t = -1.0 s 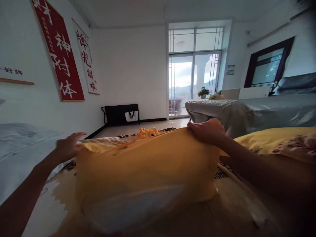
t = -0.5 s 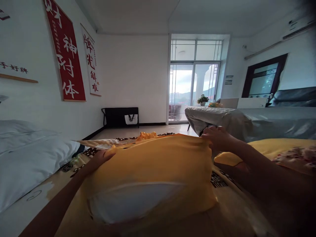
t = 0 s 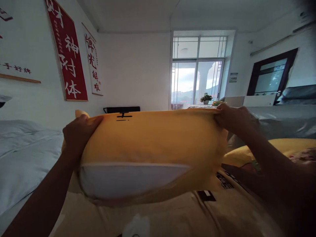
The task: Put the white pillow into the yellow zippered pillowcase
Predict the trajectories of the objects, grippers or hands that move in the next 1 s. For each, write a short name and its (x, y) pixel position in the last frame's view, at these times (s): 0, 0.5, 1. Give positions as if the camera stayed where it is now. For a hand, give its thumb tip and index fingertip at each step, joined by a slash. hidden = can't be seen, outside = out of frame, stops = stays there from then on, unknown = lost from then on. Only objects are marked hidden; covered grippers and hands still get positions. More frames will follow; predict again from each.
yellow rabbit-print pillowcase: (148, 148) (148, 177) (141, 165)
white pillow: (128, 180) (138, 158) hidden
right hand: (217, 115)/(217, 113) (157, 165)/(158, 165) (166, 133)/(169, 135)

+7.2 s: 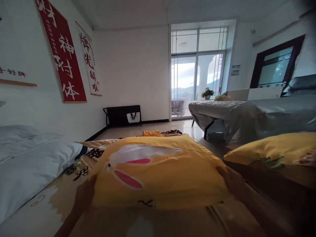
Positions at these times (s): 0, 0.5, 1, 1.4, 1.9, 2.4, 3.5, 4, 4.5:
yellow rabbit-print pillowcase: (158, 172) (155, 183) (131, 138) (138, 134) (128, 167) (120, 186) hidden (134, 136) (136, 104)
white pillow: (138, 153) (143, 163) (130, 113) (134, 159) (134, 198) (126, 216) hidden (137, 160) (137, 133)
left hand: (94, 176)/(100, 182) (103, 170)/(101, 167) (91, 95)/(90, 89) (137, 127)/(144, 124) (114, 168)/(112, 144) (88, 165)/(85, 163) unknown

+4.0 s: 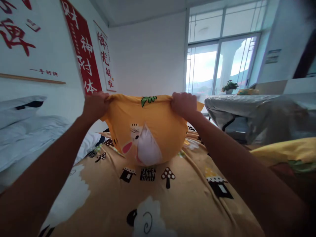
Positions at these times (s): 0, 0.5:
yellow rabbit-print pillowcase: (146, 126) (148, 98)
white pillow: (148, 147) (149, 124)
left hand: (114, 97)/(109, 102) (115, 72)/(114, 76)
right hand: (175, 99)/(174, 100) (185, 79)/(185, 81)

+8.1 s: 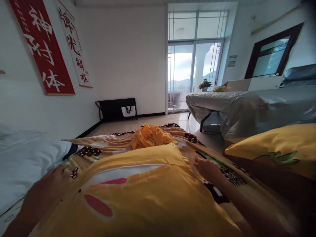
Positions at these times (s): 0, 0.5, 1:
yellow rabbit-print pillowcase: (138, 194) (141, 190) (141, 177)
right hand: (194, 162)/(195, 164) (161, 151)/(160, 153) unknown

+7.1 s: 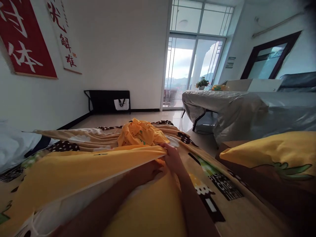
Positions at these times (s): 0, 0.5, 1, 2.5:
left hand: (162, 171)/(164, 173) (162, 169)/(164, 165) unknown

